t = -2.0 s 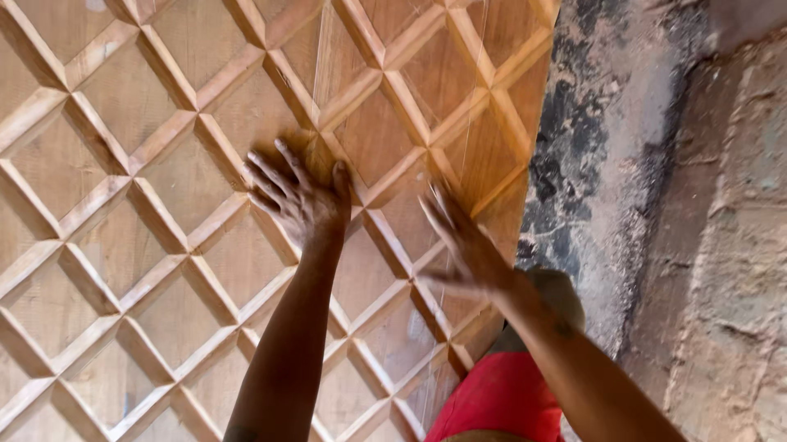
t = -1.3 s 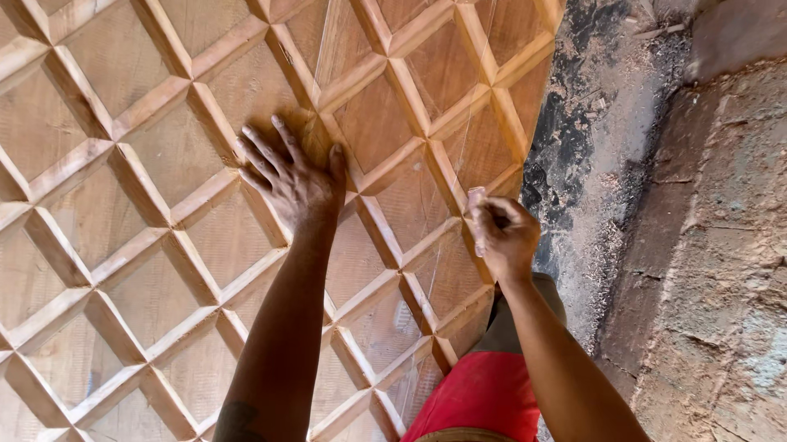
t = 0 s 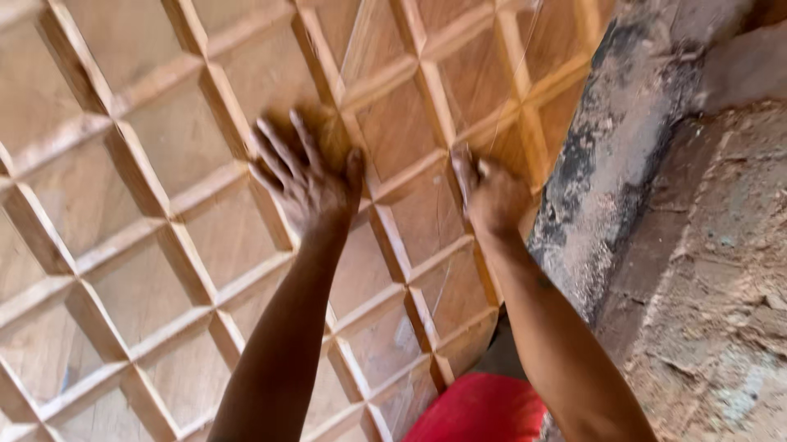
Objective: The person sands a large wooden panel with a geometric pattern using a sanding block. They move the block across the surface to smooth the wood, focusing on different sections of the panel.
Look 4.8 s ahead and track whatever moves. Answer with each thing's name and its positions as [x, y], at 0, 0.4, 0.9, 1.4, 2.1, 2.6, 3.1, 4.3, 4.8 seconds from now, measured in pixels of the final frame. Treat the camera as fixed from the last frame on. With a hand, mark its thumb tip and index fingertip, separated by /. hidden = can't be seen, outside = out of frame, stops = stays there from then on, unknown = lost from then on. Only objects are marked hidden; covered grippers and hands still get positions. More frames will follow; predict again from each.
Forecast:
small folded sandpaper block: [462, 176] [470, 180] [485, 217] [469, 176] [481, 205] [473, 153] [485, 208] [487, 217] [474, 161]
left hand: [358, 149]/[290, 112] [364, 145]/[293, 105] [363, 145]/[294, 105] [363, 142]/[295, 103] [363, 138]/[294, 97] [365, 136]/[298, 99] [364, 137]/[294, 97] [367, 136]/[299, 97] [366, 130]/[300, 93]
right hand: [462, 159]/[470, 172] [472, 162]/[483, 172] [483, 196]/[495, 222] [465, 155]/[483, 178] [475, 181]/[491, 198] [471, 154]/[494, 170] [477, 194]/[501, 210] [489, 200]/[495, 207] [474, 154]/[491, 176]

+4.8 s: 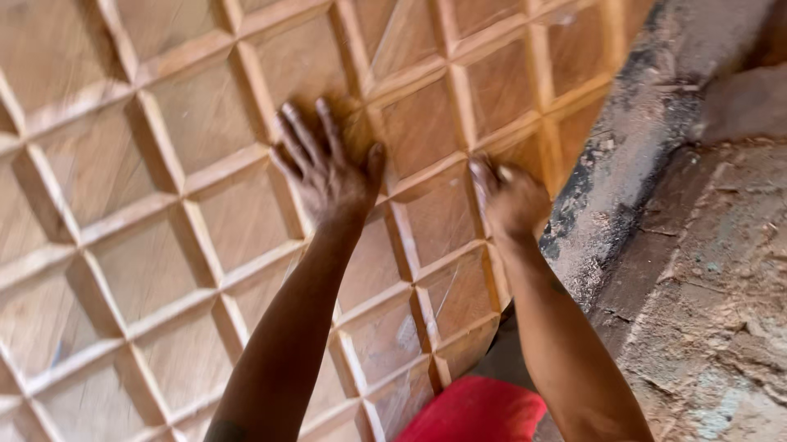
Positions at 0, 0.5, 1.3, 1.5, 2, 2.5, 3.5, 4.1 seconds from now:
small folded sandpaper block: [478, 178] [475, 178] [467, 107] [476, 144] [466, 95] [476, 145] [510, 318] [558, 245]
left hand: [379, 143]/[316, 101] [381, 143]/[314, 101] [381, 143]/[317, 98] [384, 142]/[319, 92] [379, 145]/[318, 97] [380, 140]/[318, 90] [460, 263]/[433, 213] [413, 191]/[407, 174]
right hand: [480, 171]/[494, 194] [474, 165]/[494, 192] [460, 96]/[478, 123] [471, 120]/[489, 149] [475, 70]/[488, 93] [470, 121]/[478, 130] [523, 316]/[516, 335] [549, 244]/[546, 243]

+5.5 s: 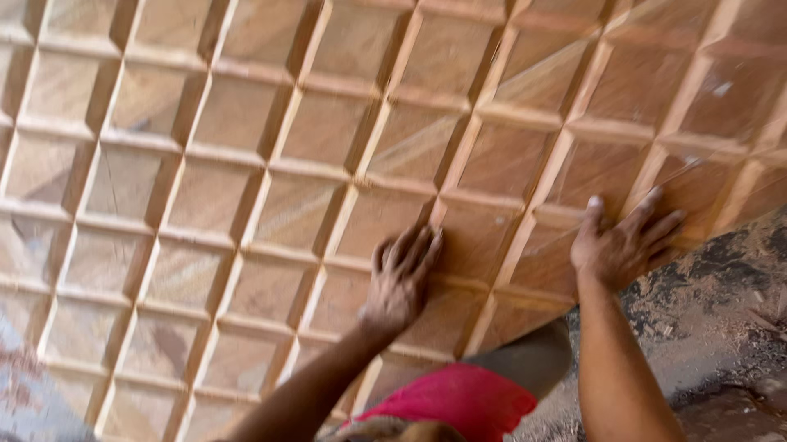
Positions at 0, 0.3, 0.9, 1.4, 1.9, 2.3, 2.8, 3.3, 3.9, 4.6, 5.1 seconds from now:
small folded sandpaper block: [434, 235] [440, 231] [436, 256] [455, 205] [435, 248] [431, 261] [451, 215] [450, 211] [461, 202] [461, 202] [445, 241]
left hand: [425, 276]/[435, 235] [435, 271]/[437, 226] [450, 292]/[437, 239] [462, 247]/[452, 199] [450, 294]/[434, 239] [444, 303]/[432, 249] [448, 254]/[450, 214] [441, 257]/[451, 219] [451, 242]/[456, 204] [453, 241]/[459, 204] [446, 262]/[449, 223]

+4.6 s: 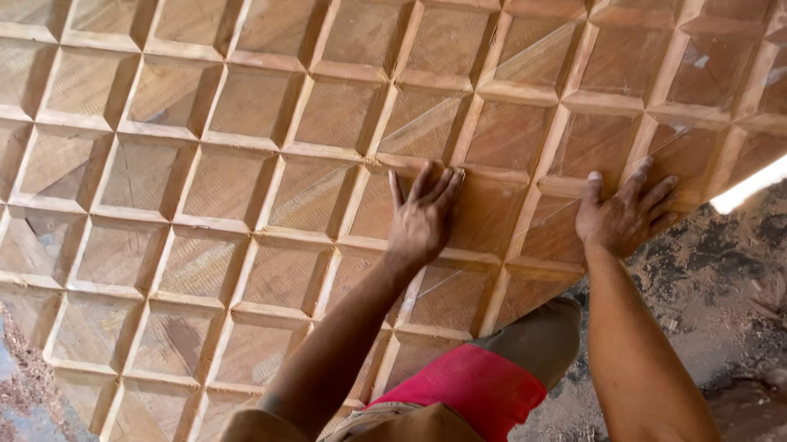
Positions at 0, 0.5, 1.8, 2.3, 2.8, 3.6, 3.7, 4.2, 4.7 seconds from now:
small folded sandpaper block: [457, 178] [444, 215] [440, 242] [442, 235] [443, 241] [433, 234] [455, 183] [443, 212] [443, 245]
left hand: [451, 216]/[455, 180] [446, 235]/[447, 196] [453, 288]/[435, 236] [451, 273]/[440, 227] [451, 286]/[439, 236] [457, 267]/[449, 209] [460, 254]/[452, 197] [466, 255]/[461, 198] [474, 265]/[462, 203]
right hand: [592, 176]/[651, 164] [590, 174]/[648, 161] [593, 174]/[655, 158] [596, 176]/[658, 164] [600, 176]/[663, 161] [604, 179]/[664, 173] [604, 182]/[664, 178] [611, 188]/[676, 181] [615, 184]/[681, 176]

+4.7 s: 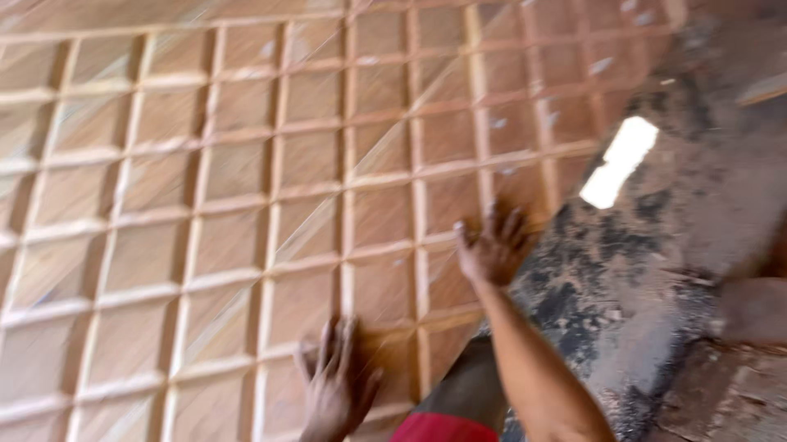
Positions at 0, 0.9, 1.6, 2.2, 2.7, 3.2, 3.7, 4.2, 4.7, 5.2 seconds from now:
small folded sandpaper block: [350, 325] [353, 276] [360, 287] [357, 309] [349, 300] [353, 287] [352, 293] [354, 278] [362, 334] [376, 292]
left hand: [379, 332]/[345, 283] [390, 328]/[346, 285] [393, 336]/[351, 289] [221, 329]/[157, 335] [113, 346]/[57, 360] [119, 347]/[63, 362] [119, 345]/[63, 360] [122, 345]/[64, 360] [124, 348]/[72, 358] [120, 357]/[64, 373]
right hand: [460, 222]/[500, 198] [456, 219]/[494, 192] [457, 219]/[495, 191] [399, 290]/[419, 253] [334, 332]/[346, 289] [321, 349]/[355, 282] [308, 343]/[354, 280] [311, 325]/[360, 267] [347, 338]/[365, 335] [358, 281]/[387, 298]

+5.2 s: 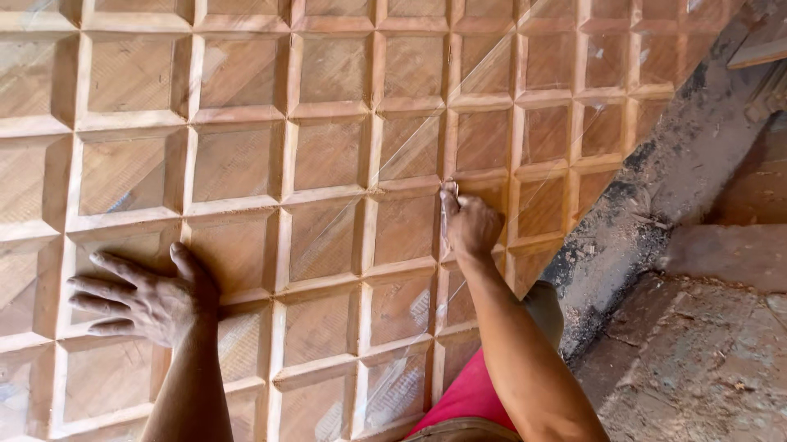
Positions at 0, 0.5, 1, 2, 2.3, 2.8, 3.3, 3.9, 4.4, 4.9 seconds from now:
small folded sandpaper block: [448, 203] [453, 229] [468, 187] [452, 234] [454, 227] [453, 210] [451, 249] [450, 209] [450, 247] [452, 261]
left hand: [174, 245]/[88, 259] [179, 244]/[89, 257] [183, 250]/[97, 265] [184, 246]/[97, 259] [183, 248]/[98, 264] [181, 254]/[99, 272] [179, 244]/[88, 259] [184, 245]/[96, 256] stops
right hand: [442, 189]/[459, 209] [454, 210]/[461, 234] [471, 183]/[472, 181] [453, 207]/[460, 204] [459, 196]/[463, 191] [453, 182]/[454, 180] [453, 224]/[455, 219] [451, 198]/[455, 201] [451, 237]/[454, 234] [452, 242]/[455, 241]

